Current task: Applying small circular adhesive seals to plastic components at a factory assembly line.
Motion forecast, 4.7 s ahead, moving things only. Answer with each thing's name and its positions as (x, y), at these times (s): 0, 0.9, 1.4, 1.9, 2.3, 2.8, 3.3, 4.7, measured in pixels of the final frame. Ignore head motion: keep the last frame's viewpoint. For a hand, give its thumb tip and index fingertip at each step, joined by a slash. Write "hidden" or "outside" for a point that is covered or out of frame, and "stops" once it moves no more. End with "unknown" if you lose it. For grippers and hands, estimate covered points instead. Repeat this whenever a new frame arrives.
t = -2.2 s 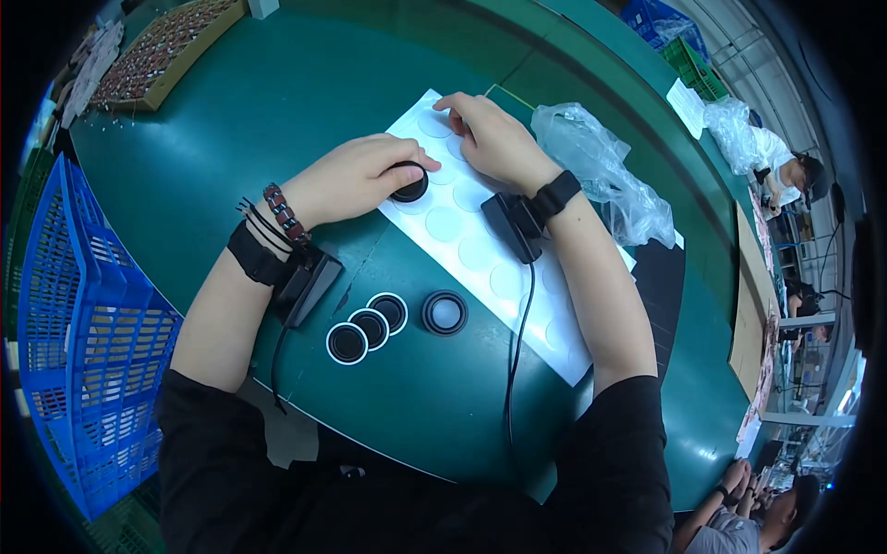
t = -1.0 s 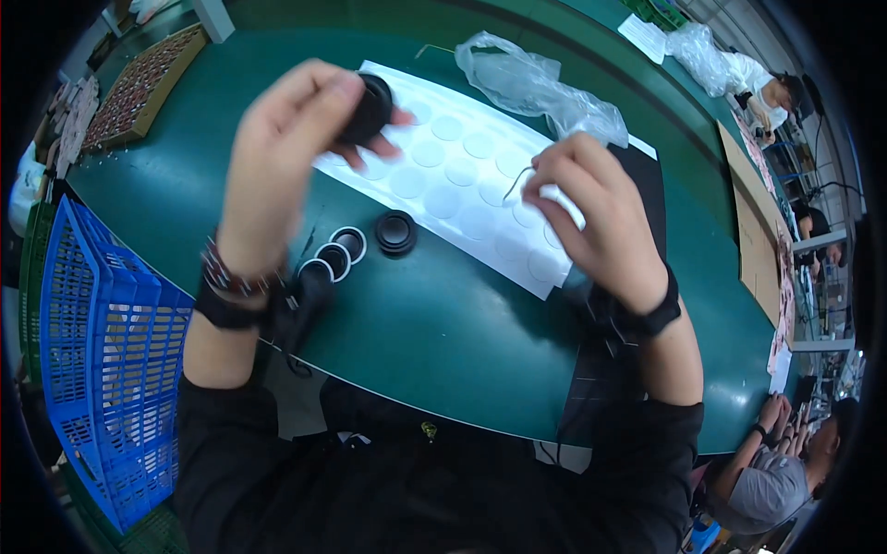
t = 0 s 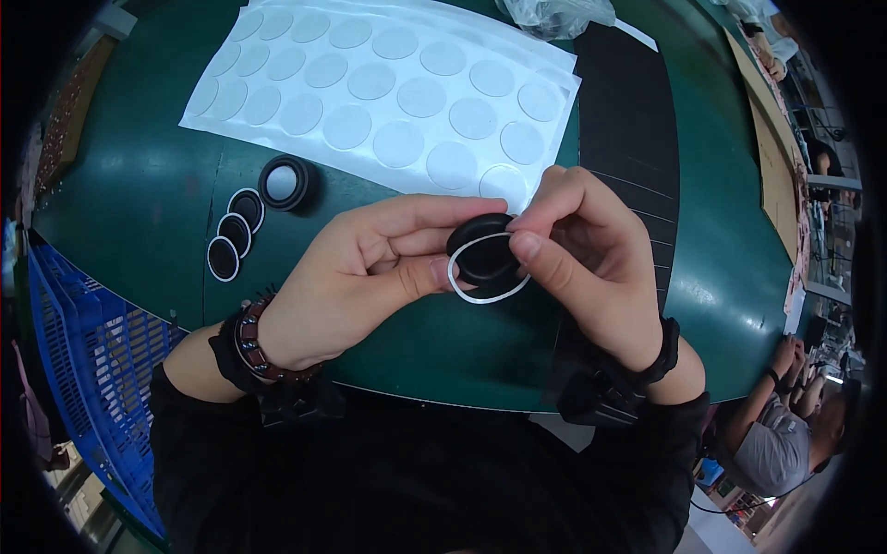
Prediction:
black round plastic cap: (484, 249) (499, 256) (511, 266) (507, 229) (489, 241) (499, 228) (511, 229) (498, 264)
white adhesive ring seal: (489, 267) (501, 259) (513, 267) (507, 231) (489, 246) (499, 234) (511, 232) (496, 267)
left hand: (457, 265)/(488, 200) (463, 270)/(503, 209) (482, 273)/(510, 227) (478, 233)/(484, 202) (462, 249)/(456, 238) (460, 246)/(454, 234) (473, 241)/(463, 231) (464, 247)/(456, 244)
right hand: (515, 249)/(525, 242) (525, 245)/(537, 229) (527, 258)/(548, 248) (506, 246)/(529, 150) (516, 232)/(516, 199) (500, 248)/(508, 146) (515, 245)/(530, 123) (504, 273)/(505, 138)

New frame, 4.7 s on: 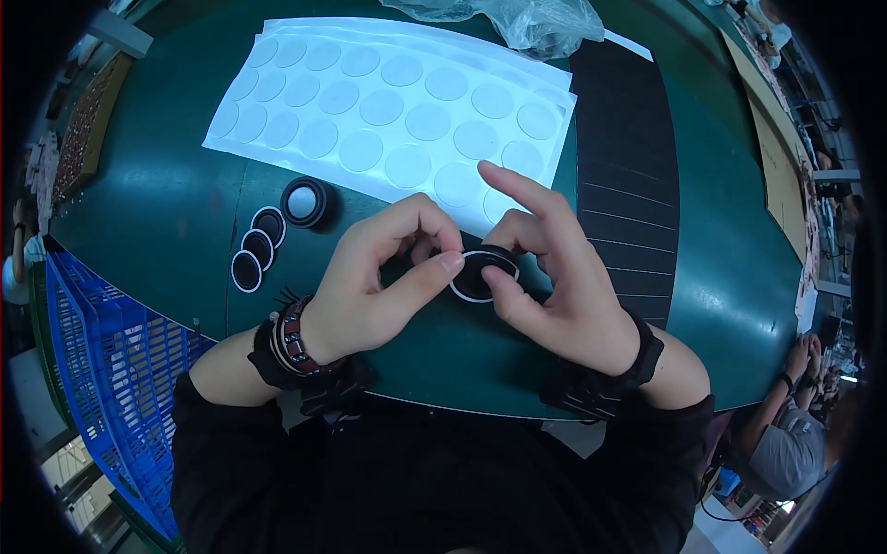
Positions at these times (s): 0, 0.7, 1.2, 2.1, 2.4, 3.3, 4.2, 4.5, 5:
black round plastic cap: (485, 273) (486, 271) (481, 271) (484, 267) (475, 273) (465, 284) (315, 300) (240, 269) (243, 271)
white adhesive ring seal: (484, 276) (486, 272) (481, 274) (484, 268) (475, 274) (465, 286) (316, 302) (240, 269) (243, 271)
left hand: (457, 259)/(451, 257) (439, 262)/(433, 265) (446, 271)/(440, 266) (462, 261)/(456, 256) (455, 262)/(450, 254) (426, 287)/(405, 300) (262, 368)/(225, 343) (200, 299)/(177, 291) (145, 162)/(139, 160)
right hand: (493, 281)/(486, 168) (484, 289)/(475, 195) (477, 285)/(469, 211) (492, 280)/(498, 265) (475, 284)/(482, 269) (429, 324)/(444, 249) (428, 363)/(422, 269) (397, 309)/(392, 237) (379, 305)/(373, 252)

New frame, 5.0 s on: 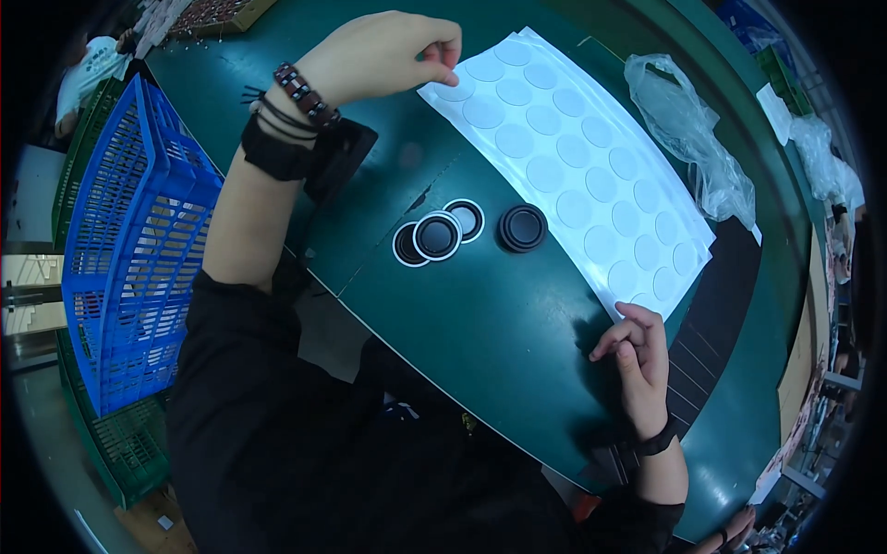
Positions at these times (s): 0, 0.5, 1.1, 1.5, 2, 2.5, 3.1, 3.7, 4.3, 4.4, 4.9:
black round plastic cap: (437, 237) (437, 237) (442, 242) (446, 307) (445, 308) (447, 323) (423, 275) stops
white adhesive ring seal: (437, 237) (437, 237) (440, 263) (442, 282) (445, 308) (447, 325) (423, 275) stops
white sheet of circular seals: (575, 170) (575, 170) (575, 170) (575, 170) (575, 170) (575, 170) (559, 165) (554, 173) stops
left hand: (449, 72)/(436, 63) (482, 90)/(480, 73) (471, 93)/(469, 84) (438, 66)/(437, 60) (461, 64)/(456, 61) (486, 73)/(483, 68) (463, 56)/(461, 43) (473, 69)/(476, 49) (475, 68)/(465, 50) (474, 67)/(462, 51) (473, 71)/(459, 58)
right hand: (617, 342)/(617, 303) (530, 342)/(523, 311) (425, 234)/(425, 210) (392, 298)/(406, 292) (405, 327)/(409, 317) (422, 320)/(426, 299) (542, 19)/(534, 10) (505, 29)/(486, 7) (521, 32)/(499, 11) (516, 32)/(496, 13) (519, 19)/(514, 11)

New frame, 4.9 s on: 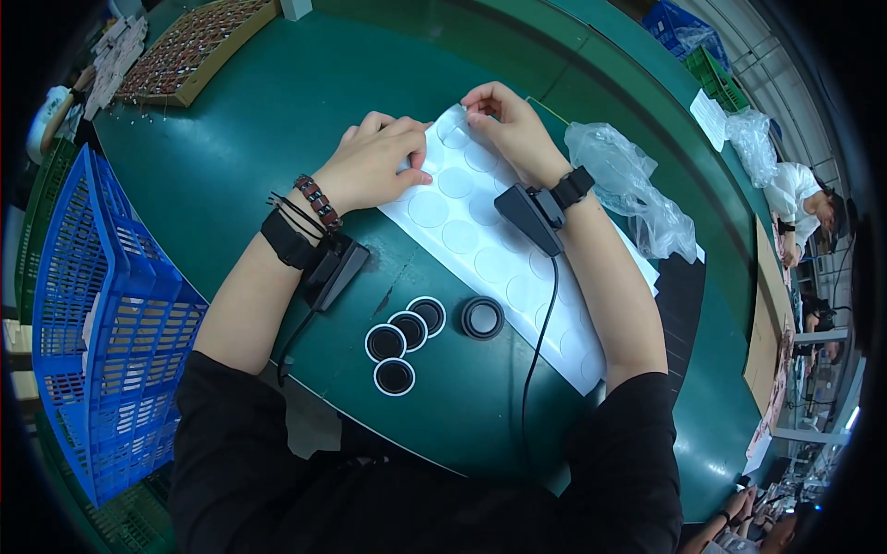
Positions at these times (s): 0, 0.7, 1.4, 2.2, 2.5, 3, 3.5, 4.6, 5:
black round plastic cap: (481, 317) (481, 317) (484, 311) (574, 424) (583, 423) (581, 423) (582, 429) (603, 423) (608, 424)
white adhesive ring seal: (456, 127) (604, 248) (635, 479) (641, 459) (647, 443) (647, 439) (649, 443) (661, 448) (673, 443)
white sheet of circular seals: (502, 245) (517, 235) stops
left hand: (422, 179)/(408, 166) (485, 266)/(474, 248) (545, 348)/(557, 344) (626, 440)/(637, 424) (630, 439)/(643, 420) (631, 437)/(646, 418) (637, 438)/(648, 421) (652, 437)/(652, 433) (664, 432)/(662, 429)
right hand: (466, 115)/(461, 105) (612, 238)/(617, 225) (642, 473)/(651, 473) (646, 454)/(664, 424) (652, 439)/(671, 415) (650, 434)/(670, 412) (649, 437)/(671, 419) (656, 445)/(689, 400) (671, 446)/(702, 396)

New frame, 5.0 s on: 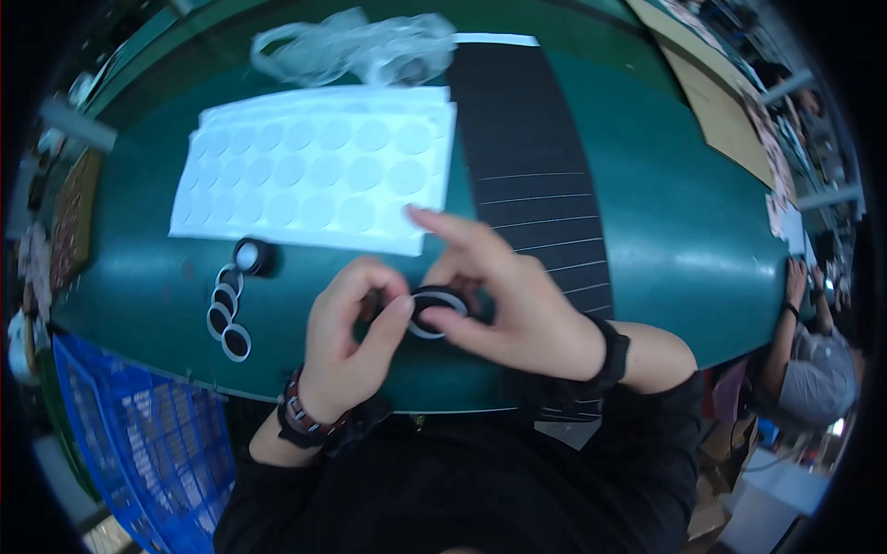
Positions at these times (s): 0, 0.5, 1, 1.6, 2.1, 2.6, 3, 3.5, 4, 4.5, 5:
black round plastic cap: (438, 309) (517, 292) (511, 284) (389, 315) (379, 326) (377, 312) (376, 317) (378, 327) (378, 332) stops
white adhesive ring seal: (437, 314) (498, 296) (496, 287) (386, 322) (380, 330) (376, 318) (367, 337) (378, 336) stops
left hand: (408, 304)/(402, 301) (463, 282)/(446, 281) (467, 284)/(461, 279) (356, 315)/(352, 312) (366, 346)/(357, 330) (367, 336)/(354, 319) (363, 330)/(352, 318) (363, 340)/(356, 333) (355, 338)/(351, 338) stops
right hand: (439, 321)/(411, 210) (503, 302)/(499, 188) (501, 299)/(493, 192) (393, 325)/(361, 235) (387, 335)/(360, 272) (394, 309)/(381, 295) (384, 341)/(376, 342) (378, 331)/(357, 281) (381, 343)/(352, 268) (380, 348)/(342, 266) (389, 339)/(353, 255)

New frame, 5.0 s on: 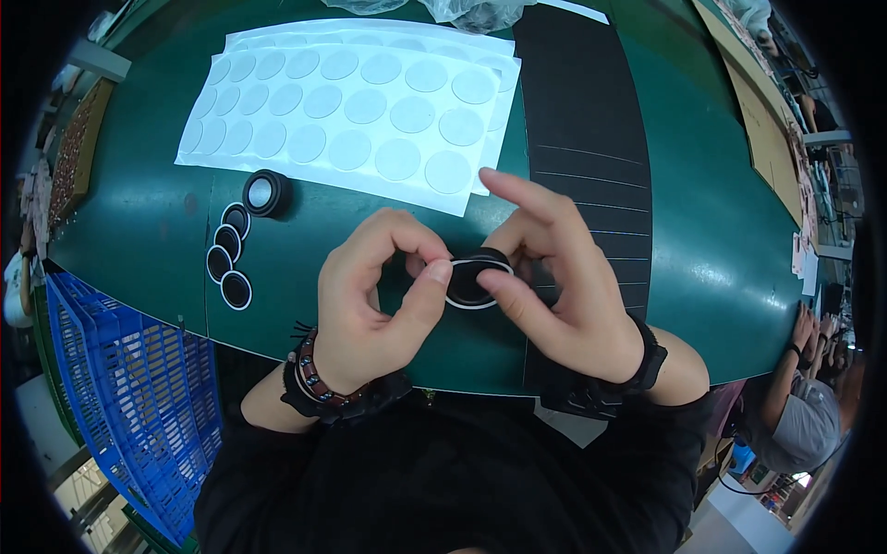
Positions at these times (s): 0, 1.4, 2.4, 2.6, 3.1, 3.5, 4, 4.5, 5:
black round plastic cap: (478, 278) (491, 294) (492, 293) (497, 286) (494, 288) (467, 308) (269, 307) (169, 304) (151, 273)
white adhesive ring seal: (478, 283) (490, 296) (492, 293) (497, 287) (494, 289) (365, 296) (241, 302) (170, 305) (151, 273)
left hand: (447, 274)/(441, 270) (458, 283)/(452, 279) (455, 285)/(454, 275) (463, 284)/(458, 275) (465, 283)/(455, 274) (445, 307)/(426, 302) (261, 390)/(238, 387) (156, 303)/(141, 290) (140, 174)/(133, 157)
right hand: (489, 290)/(483, 172) (495, 301)/(470, 187) (489, 303)/(468, 184) (495, 299)/(481, 181) (486, 299)/(483, 184) (477, 309)/(435, 213) (289, 393)/(177, 336) (164, 262)/(115, 228) (178, 202)/(164, 194)

